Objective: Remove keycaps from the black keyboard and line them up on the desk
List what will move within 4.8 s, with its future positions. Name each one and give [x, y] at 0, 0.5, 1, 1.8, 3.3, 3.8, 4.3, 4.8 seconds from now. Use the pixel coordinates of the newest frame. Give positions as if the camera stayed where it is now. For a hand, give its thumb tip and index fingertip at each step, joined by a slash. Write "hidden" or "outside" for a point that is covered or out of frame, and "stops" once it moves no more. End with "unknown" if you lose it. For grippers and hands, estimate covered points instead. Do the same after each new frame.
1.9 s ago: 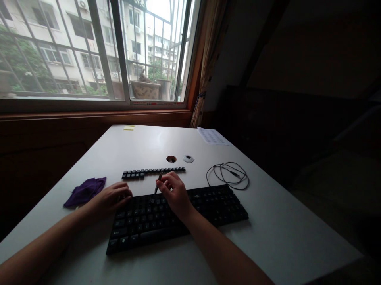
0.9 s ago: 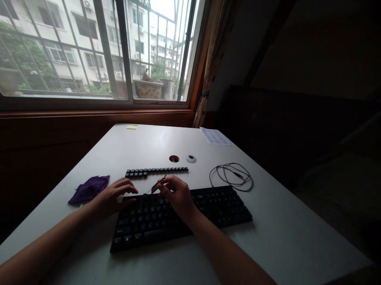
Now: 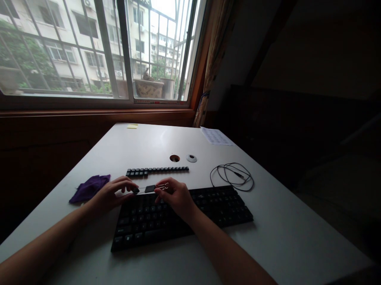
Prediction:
wire keycap puller: [150, 188] [148, 190] [147, 191] [146, 190] [148, 191] [153, 182] [157, 182] [160, 183]
black keycap: [135, 190] [133, 190] [132, 191] [130, 191] [133, 193] [131, 185] stops
left hand: [133, 194]/[137, 190] [131, 193]/[134, 190] [131, 195]/[135, 189] [130, 194]/[135, 189] [133, 196]/[133, 190] [131, 190]/[135, 184] stops
right hand: [156, 192]/[157, 188] [155, 194]/[155, 190] [153, 196]/[153, 191] [153, 196]/[154, 192] [157, 192]/[155, 190] [162, 184]/[162, 181] [164, 182]/[165, 181] [166, 180]/[166, 180]

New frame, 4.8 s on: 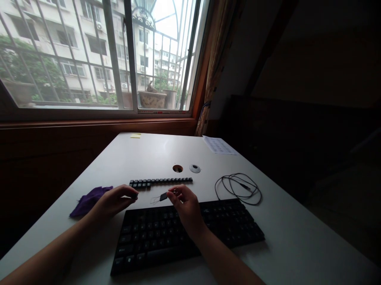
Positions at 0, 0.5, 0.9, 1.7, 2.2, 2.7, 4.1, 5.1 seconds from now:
wire keycap puller: [164, 196] [164, 197] [165, 197] [165, 200] [166, 200] [172, 199] [171, 202] [165, 209]
black keycap: [135, 196] [135, 197] [135, 198] [137, 200] [137, 201] [137, 202] [139, 206] [139, 200]
left hand: [133, 200]/[136, 195] [134, 200]/[137, 196] [135, 202]/[137, 197] [136, 203]/[138, 200] [136, 203]/[139, 200] [136, 203]/[140, 201] [138, 206]/[141, 204] [138, 202]/[141, 197]
right hand: [170, 193]/[170, 193] [168, 194]/[168, 195] [169, 194]/[168, 194] [166, 197]/[165, 197] [166, 197]/[163, 198] [166, 195]/[164, 200] [165, 200]/[163, 205] [160, 204]/[158, 210]

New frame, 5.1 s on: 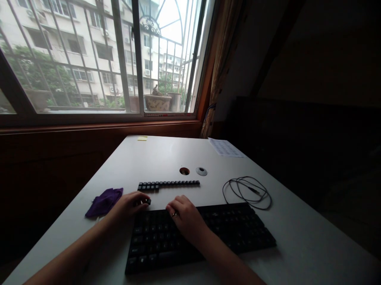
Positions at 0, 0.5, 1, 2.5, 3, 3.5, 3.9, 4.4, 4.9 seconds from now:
wire keycap puller: [174, 212] [171, 214] [172, 214] [155, 213] [155, 212] [156, 214] [161, 212] [170, 205] [169, 204]
black keycap: [148, 202] [147, 202] [149, 203] [147, 204] [148, 204] [149, 205] [154, 204] [161, 195] [161, 194]
left hand: [147, 204]/[150, 199] [146, 205]/[147, 201] [144, 203]/[147, 199] [144, 202]/[143, 207] [145, 204]/[145, 209] [144, 203]/[142, 211] [143, 203]/[142, 210] [144, 203]/[144, 208] [144, 203]/[144, 208]
right hand: [169, 207]/[168, 212] [167, 210]/[162, 208] [171, 208]/[162, 203] [154, 210]/[147, 203] [155, 209]/[147, 203] [153, 211]/[147, 202] [155, 210]/[151, 203] [166, 204]/[160, 194] [167, 201]/[162, 195]

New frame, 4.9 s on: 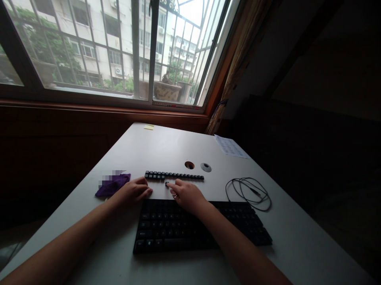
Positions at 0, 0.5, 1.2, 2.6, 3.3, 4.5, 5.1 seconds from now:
wire keycap puller: [174, 195] [173, 190] [172, 188] [195, 184] [200, 193] [192, 197] [192, 196]
left hand: [151, 191]/[150, 195] [151, 191]/[151, 195] [151, 191]/[151, 195] [150, 198]/[153, 200] [148, 204]/[146, 203] stops
right hand: [172, 192]/[167, 185] [172, 187]/[168, 181] [172, 186]/[168, 177] [194, 175]/[195, 184] [198, 185]/[198, 198] [186, 191]/[187, 205] [185, 192]/[184, 198]

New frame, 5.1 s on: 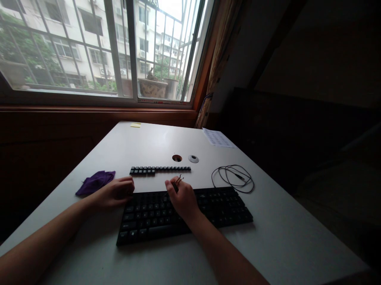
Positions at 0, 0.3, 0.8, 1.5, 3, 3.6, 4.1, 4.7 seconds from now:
wire keycap puller: [176, 185] [178, 186] [175, 189] [180, 184] [157, 190] [152, 198] stops
black keycap: hidden hidden hidden [167, 199] [139, 191] [138, 196] [138, 197] [135, 188]
left hand: [133, 199]/[130, 198] [133, 198]/[131, 197] [133, 199]/[131, 198] [133, 198]/[130, 198] [137, 194]/[141, 190] [138, 201]/[142, 196] [138, 201]/[143, 196] [134, 191]/[138, 186]
right hand: [168, 182]/[169, 188] [168, 182]/[171, 194] [160, 188]/[168, 195] [173, 180]/[175, 195] [163, 184]/[161, 180] [148, 203]/[146, 197] [151, 203]/[147, 198] [151, 202]/[150, 197]

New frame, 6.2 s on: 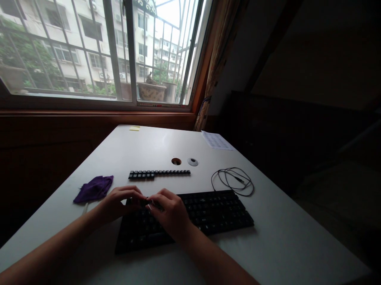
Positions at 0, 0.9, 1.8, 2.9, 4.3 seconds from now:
wire keycap puller: [156, 204] [173, 189] hidden hidden hidden
black keycap: [145, 202] [163, 186] [158, 183] [156, 178] [156, 177]
right hand: [148, 207]/[148, 202] [166, 188]/[166, 185] [161, 183]/[160, 181] [159, 182]/[156, 176] [157, 180]/[155, 175]

